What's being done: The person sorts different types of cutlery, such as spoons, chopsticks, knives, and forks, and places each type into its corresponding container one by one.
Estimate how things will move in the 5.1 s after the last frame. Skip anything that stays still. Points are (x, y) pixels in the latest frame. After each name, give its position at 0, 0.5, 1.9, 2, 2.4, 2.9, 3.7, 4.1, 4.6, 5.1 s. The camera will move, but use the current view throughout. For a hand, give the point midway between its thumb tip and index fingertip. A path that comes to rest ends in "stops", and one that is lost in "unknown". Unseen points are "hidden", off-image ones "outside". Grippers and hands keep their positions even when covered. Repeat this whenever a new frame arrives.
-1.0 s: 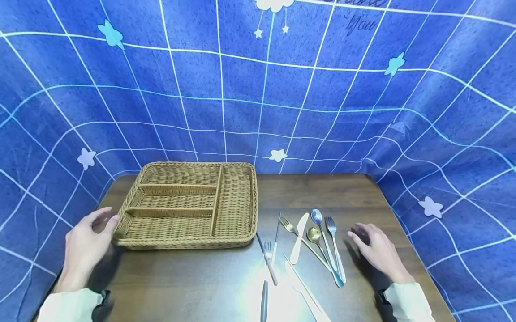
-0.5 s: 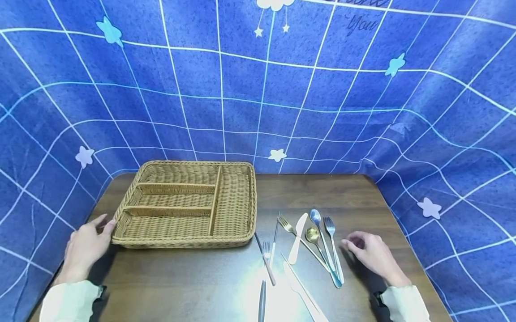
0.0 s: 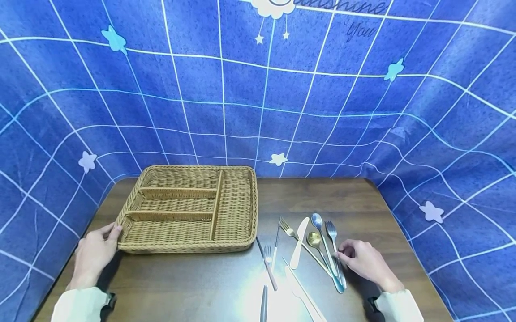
silver fork: (336, 251) (336, 251) (341, 248) (340, 249) (342, 249) (345, 249) (332, 227) (310, 216) (274, 216) (250, 223)
left hand: (110, 222) (111, 223) (111, 223) (111, 223) (111, 223) (111, 223) (112, 222) (115, 212) (199, 206) (239, 219)
right hand: (331, 254) (333, 258) (339, 257) (339, 258) (339, 260) (344, 255) (331, 229) (309, 218) (278, 219) (252, 225)

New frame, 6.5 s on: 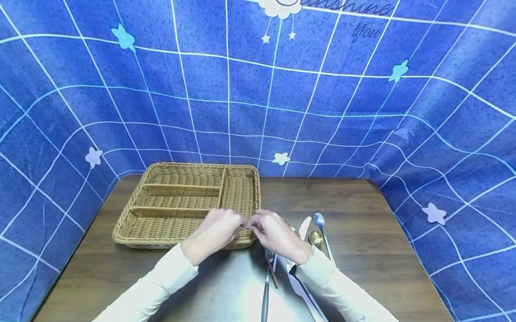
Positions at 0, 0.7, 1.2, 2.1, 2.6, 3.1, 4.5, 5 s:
silver fork: (245, 226) (229, 219) (200, 197) (185, 174) (186, 179) (188, 183) hidden hidden
left hand: (236, 228) (217, 222) (189, 199) (174, 175) (173, 179) (176, 182) (175, 180) (135, 200)
right hand: (244, 228) (250, 212) (254, 211) (249, 215) stops

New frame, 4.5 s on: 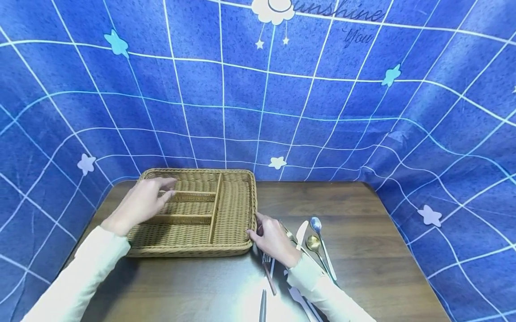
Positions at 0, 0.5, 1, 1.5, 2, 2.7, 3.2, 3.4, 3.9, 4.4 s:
left hand: (170, 186) (128, 207) (109, 223) (107, 229) stops
right hand: (247, 220) (247, 221) (247, 221) (247, 221) (248, 221) (311, 229) (321, 248) (321, 251) (321, 252) (324, 254)

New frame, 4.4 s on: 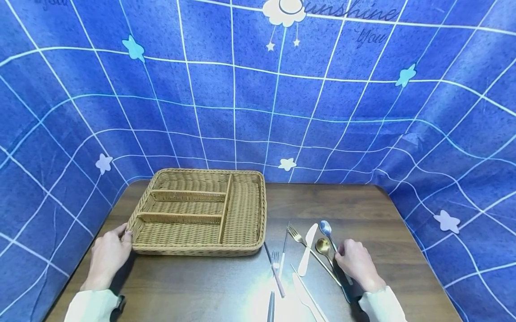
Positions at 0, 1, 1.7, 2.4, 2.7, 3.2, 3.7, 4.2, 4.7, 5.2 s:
silver spoon with pale green handle: (337, 251) (340, 249) (328, 232) (303, 224) (295, 225) (281, 223) (270, 228) (256, 232) (248, 236) (245, 236)
left hand: (121, 227) (122, 227) (122, 226) (122, 226) (122, 226) (123, 228) (157, 210) (219, 221) (232, 230) (231, 238)
right hand: (334, 257) (338, 252) (325, 235) (300, 225) (292, 227) (279, 226) (269, 230) (255, 234) (248, 239) (245, 238)

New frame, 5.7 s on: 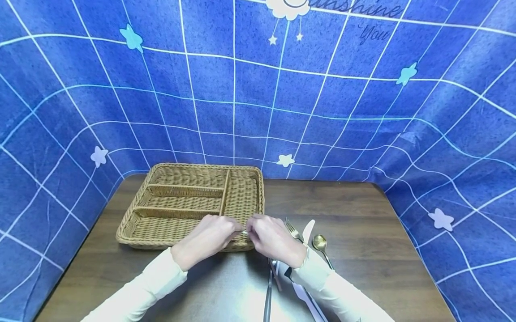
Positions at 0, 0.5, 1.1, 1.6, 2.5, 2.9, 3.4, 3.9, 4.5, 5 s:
silver spoon with pale green handle: (244, 232) (244, 232) (231, 228) (214, 218) (186, 195) (187, 198) (188, 204) stops
left hand: (232, 235) (229, 234) (219, 231) (200, 220) (173, 196) (175, 198) (173, 205) (173, 206) (186, 199) (155, 206)
right hand: (244, 234) (243, 234) (246, 226) (254, 220) (252, 224) (254, 220) stops

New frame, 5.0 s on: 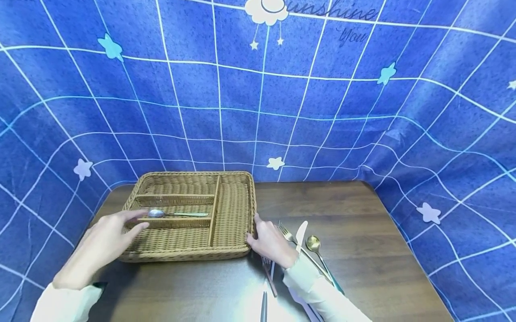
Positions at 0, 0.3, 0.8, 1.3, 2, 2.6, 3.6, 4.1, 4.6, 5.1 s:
left hand: (143, 216) (114, 221) (106, 233) stops
right hand: (247, 224) (246, 224) (247, 223) (246, 222) (290, 225) (311, 239) (316, 258) (320, 266) stops

